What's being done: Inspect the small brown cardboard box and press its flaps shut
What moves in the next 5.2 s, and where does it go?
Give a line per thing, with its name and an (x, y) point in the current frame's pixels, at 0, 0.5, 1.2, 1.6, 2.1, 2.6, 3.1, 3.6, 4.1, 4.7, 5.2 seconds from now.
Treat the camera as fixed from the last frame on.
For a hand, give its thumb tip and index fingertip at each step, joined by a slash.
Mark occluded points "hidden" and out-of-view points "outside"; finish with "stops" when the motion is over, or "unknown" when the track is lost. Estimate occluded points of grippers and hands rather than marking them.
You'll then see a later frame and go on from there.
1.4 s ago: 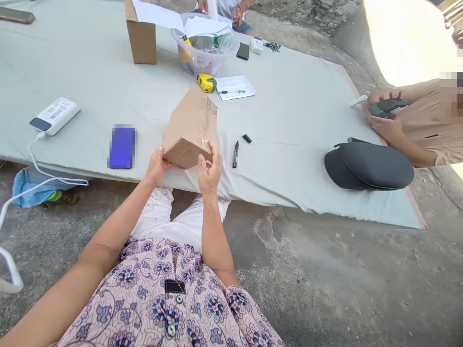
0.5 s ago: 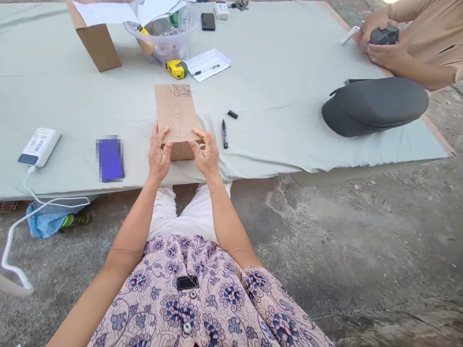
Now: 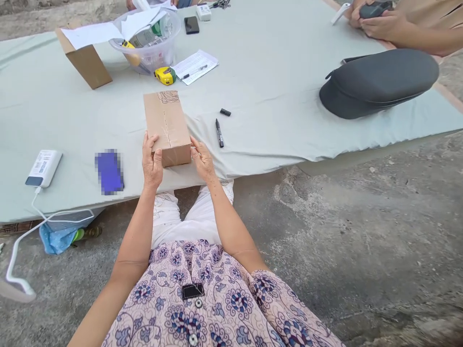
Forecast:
left hand: (159, 150)/(158, 136) (135, 154)/(134, 140) (146, 159)/(135, 143) (151, 154)/(143, 139) (154, 154)/(143, 139) (158, 155)/(146, 141) (156, 155)/(146, 141) (159, 154)/(146, 141) (162, 153)/(146, 139) (158, 154)/(145, 139) (150, 161)/(143, 150)
right hand: (193, 150)/(186, 138) (185, 155)/(184, 144) (193, 154)/(189, 146) (192, 155)/(186, 148) (190, 156)/(187, 148) (168, 156)/(182, 133) (173, 151)/(178, 135) (184, 147)/(179, 136) (178, 149)/(178, 138) (189, 152)/(185, 139) (188, 155)/(187, 145)

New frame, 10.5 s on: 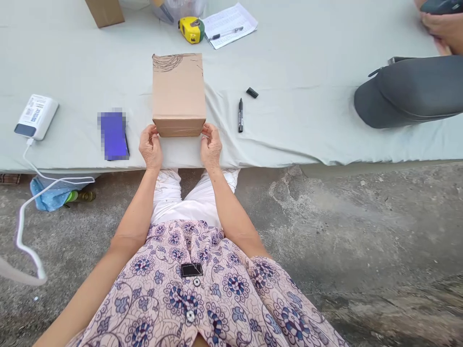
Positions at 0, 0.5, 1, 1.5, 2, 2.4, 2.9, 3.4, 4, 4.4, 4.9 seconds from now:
small brown cardboard box: (179, 94) (178, 96) (180, 96) (179, 97) (181, 96) (183, 96) (179, 97) (171, 97) (155, 99) (154, 101) (153, 103)
left hand: (155, 132)/(155, 127) (157, 131)/(157, 131) (156, 133)/(156, 131) (153, 134)/(154, 132) (152, 136)/(154, 131) (155, 137)/(159, 134) (157, 136)/(160, 133) (162, 139)/(164, 139) stops
right hand: (203, 136)/(202, 125) (202, 135)/(202, 131) (203, 134)/(201, 131) (202, 135)/(200, 132) (201, 135)/(199, 132) (203, 137)/(201, 132) (205, 139)/(204, 132) (216, 136)/(219, 126) (159, 123)/(168, 108) (160, 124)/(170, 110) (215, 118)/(213, 106)

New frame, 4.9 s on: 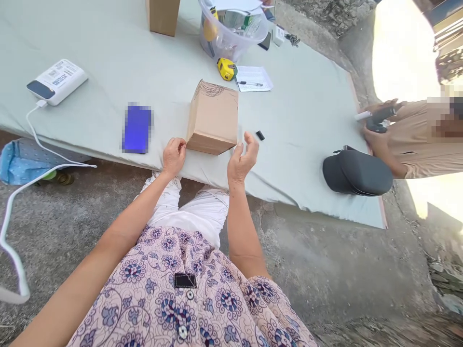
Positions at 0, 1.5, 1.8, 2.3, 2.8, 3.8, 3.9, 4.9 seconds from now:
small brown cardboard box: (213, 118) (272, 108) (272, 108) (272, 108) (257, 116) (244, 117) (244, 117) (234, 125)
left hand: (183, 148)/(186, 148) (180, 148)/(183, 148) (170, 120)/(167, 113) (191, 132)/(189, 126) (218, 131)/(217, 116) (181, 98)/(168, 80) (177, 99)/(168, 87) (213, 131)/(200, 101)
right hand: (240, 145)/(240, 134) (224, 158)/(223, 150) (212, 154)/(218, 139) (229, 153)/(233, 143) (233, 137)/(228, 124) (244, 146)/(241, 135) (262, 137)/(259, 125) (232, 135)/(253, 119)

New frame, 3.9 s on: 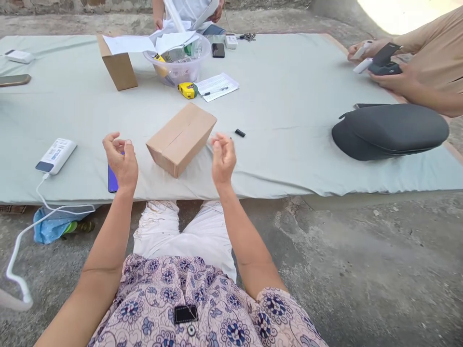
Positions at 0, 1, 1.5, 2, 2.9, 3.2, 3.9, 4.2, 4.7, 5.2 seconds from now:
small brown cardboard box: (182, 138) (176, 145) (178, 142) (176, 142) (180, 139) (180, 133) (184, 128) stops
left hand: (129, 141)/(120, 135) (169, 155)/(151, 134) (167, 148)/(149, 128) (156, 132)/(150, 124) (175, 157)/(176, 143) (177, 147)/(175, 134) (171, 164)/(170, 166) (169, 165)/(169, 167) stops
right hand: (217, 143)/(215, 133) (189, 152)/(207, 130) (214, 144)/(220, 123) (204, 156)/(204, 145) (192, 156)/(192, 142) (193, 148)/(193, 134) (196, 159)/(196, 161) stops

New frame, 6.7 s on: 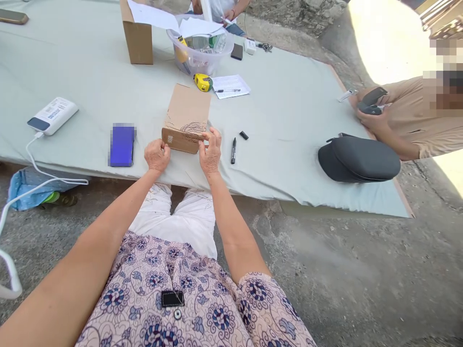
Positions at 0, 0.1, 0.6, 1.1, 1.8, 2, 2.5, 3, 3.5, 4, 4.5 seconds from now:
small brown cardboard box: (187, 118) (186, 115) (189, 119) (190, 119) (190, 119) (190, 120) (188, 120) (189, 122) (199, 120) (197, 118) (196, 117)
left hand: (164, 146)/(165, 147) (155, 144)/(155, 139) (164, 147)/(168, 143) (167, 148)/(168, 143) (171, 149)/(166, 128) (170, 149)/(166, 129) (164, 148)/(166, 137) (167, 143)/(166, 139) (181, 158)/(180, 159) (173, 147)/(171, 132) (167, 146)/(168, 135)
right hand: (203, 141)/(201, 131) (201, 145)/(205, 132) (197, 150)/(199, 147) (197, 149)/(202, 144) (199, 150)/(206, 137) (199, 150)/(205, 136) (202, 151)/(201, 146) (204, 152)/(204, 147) (217, 140)/(212, 130) (206, 155)/(206, 147) (209, 157)/(210, 146)

